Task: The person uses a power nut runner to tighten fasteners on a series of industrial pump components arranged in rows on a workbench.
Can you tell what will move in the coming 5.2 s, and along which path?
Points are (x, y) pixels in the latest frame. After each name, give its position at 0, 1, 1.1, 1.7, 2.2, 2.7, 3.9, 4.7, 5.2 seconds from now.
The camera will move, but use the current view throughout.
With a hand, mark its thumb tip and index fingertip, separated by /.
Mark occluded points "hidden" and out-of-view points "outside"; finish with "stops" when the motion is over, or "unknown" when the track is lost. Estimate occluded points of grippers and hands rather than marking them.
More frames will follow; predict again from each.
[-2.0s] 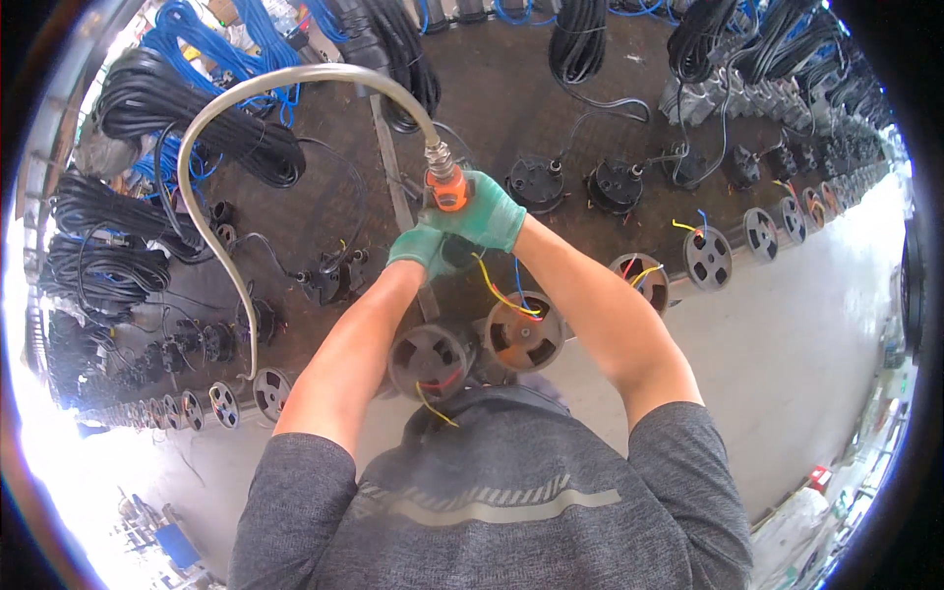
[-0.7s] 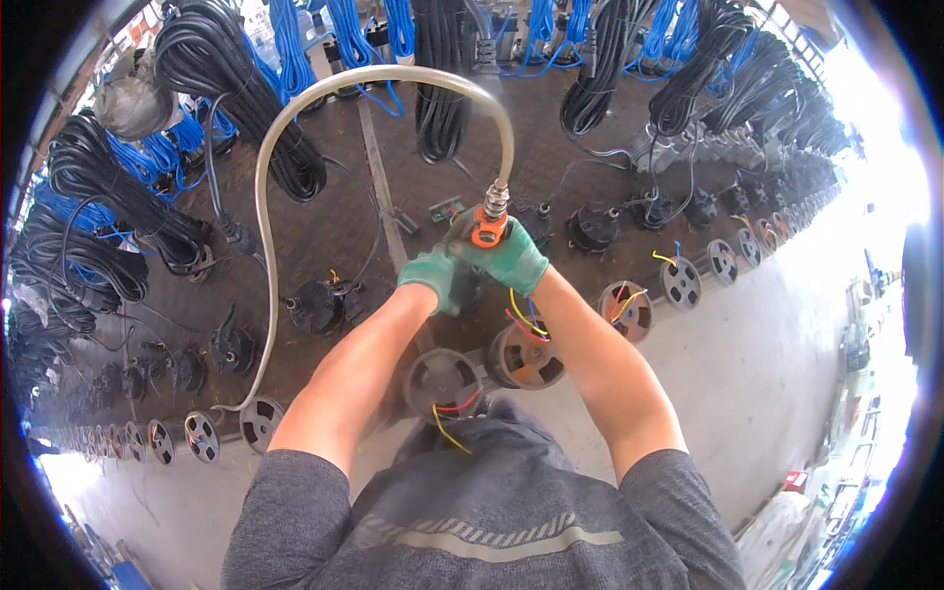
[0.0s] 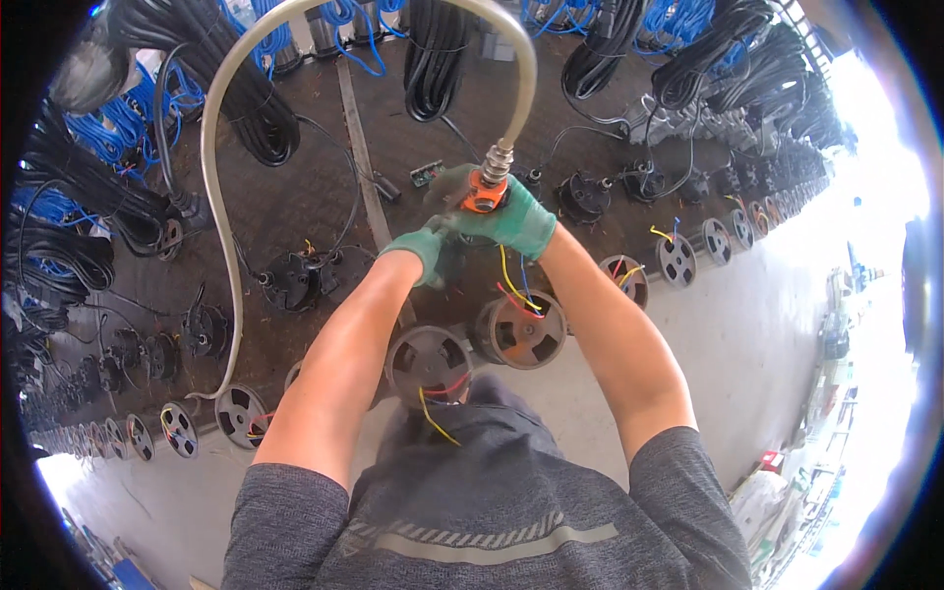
orange pneumatic nut runner with air hose: (485, 192) (492, 192) (508, 222) (561, 187) (662, 121) (644, 141) (546, 134) (553, 133) (568, 149)
black round pump cap with cord: (451, 260) (456, 260) (456, 257) (452, 258) hidden hidden (471, 245) stops
black round pump cap with cord: (522, 186) (522, 186) (522, 186) (522, 186) (522, 186) (524, 188) (528, 219) (535, 209) (537, 216)
left hand: (434, 283)/(448, 230) (446, 288)/(454, 239) (446, 282)/(458, 243) (447, 289)/(456, 234) (533, 235)/(519, 234) (514, 216)/(498, 175) (524, 214)/(523, 201) (547, 211)/(528, 203) (545, 212)/(533, 203)
right hand: (448, 221)/(438, 187) (450, 213)/(448, 191) (461, 238)/(457, 213) (505, 193)/(518, 177) (618, 123)/(621, 106) (622, 151)/(617, 139) (538, 164)/(527, 143) (551, 168)/(531, 153) (571, 184)/(549, 169)

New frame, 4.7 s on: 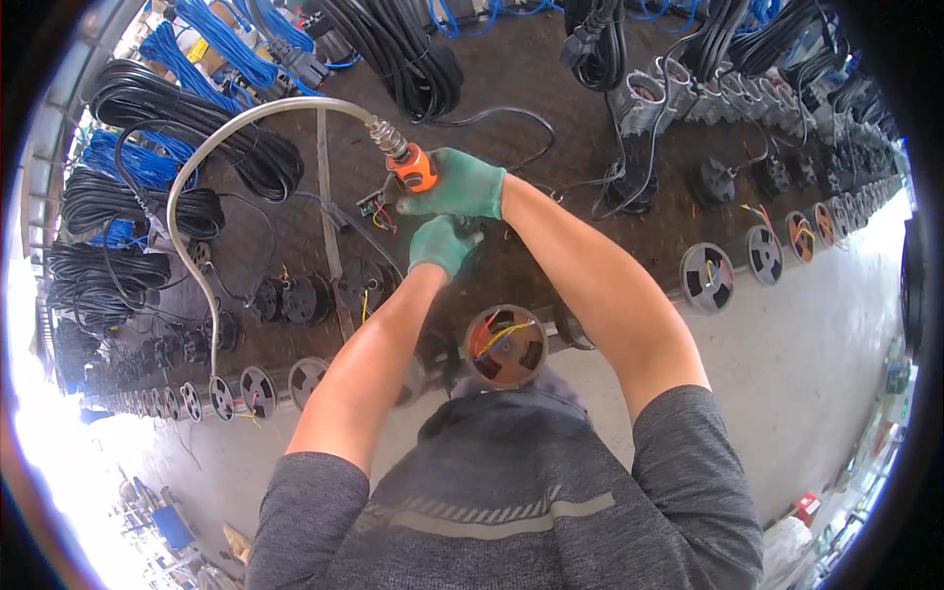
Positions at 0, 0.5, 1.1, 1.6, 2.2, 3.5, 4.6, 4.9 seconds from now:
orange pneumatic nut runner with air hose: (413, 168) (430, 184) (429, 187) (433, 174) (442, 179) (440, 175) (464, 161) (375, 203)
left hand: (478, 236)/(463, 226) (476, 237)/(467, 227) (460, 254)/(458, 232) (446, 262)/(448, 236) (447, 262)/(447, 236) (449, 261)/(445, 238) (451, 248)/(451, 234) (450, 249)/(450, 244)
right hand: (401, 214)/(392, 196) (427, 227)/(408, 212) (422, 228)/(411, 214) (419, 217)/(420, 201) (419, 216)/(419, 195) (415, 209)/(420, 185) (427, 197)/(431, 179) (381, 224)/(372, 201)

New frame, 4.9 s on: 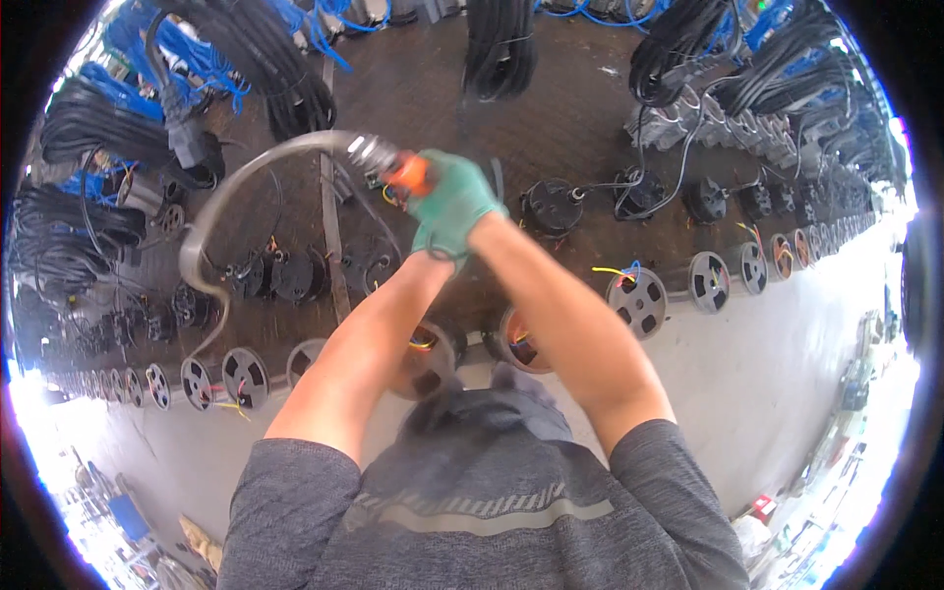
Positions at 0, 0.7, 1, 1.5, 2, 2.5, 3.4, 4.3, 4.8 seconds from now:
orange pneumatic nut runner with air hose: (409, 173) (591, 121) (646, 112) (679, 121) (638, 108) (566, 110) (582, 122) (587, 126) (588, 132)
black round pump cap with cord: (552, 206) (552, 206) (553, 204) (563, 221) (555, 209) (541, 210) (542, 215) (542, 208) (535, 220)
left hand: (465, 233)/(463, 227) (463, 232)/(466, 211) (543, 219)/(538, 179) (579, 243)/(578, 225) (593, 183)/(593, 167) (560, 191)/(562, 177) (565, 196)/(557, 186) (560, 211)/(555, 186) (543, 240)/(537, 179)
right hand: (413, 196)/(405, 171) (537, 160)/(541, 123) (595, 142)/(601, 119) (632, 158)/(623, 129) (595, 135)/(591, 103) (561, 146)/(547, 126) (579, 159)/(564, 142) stops

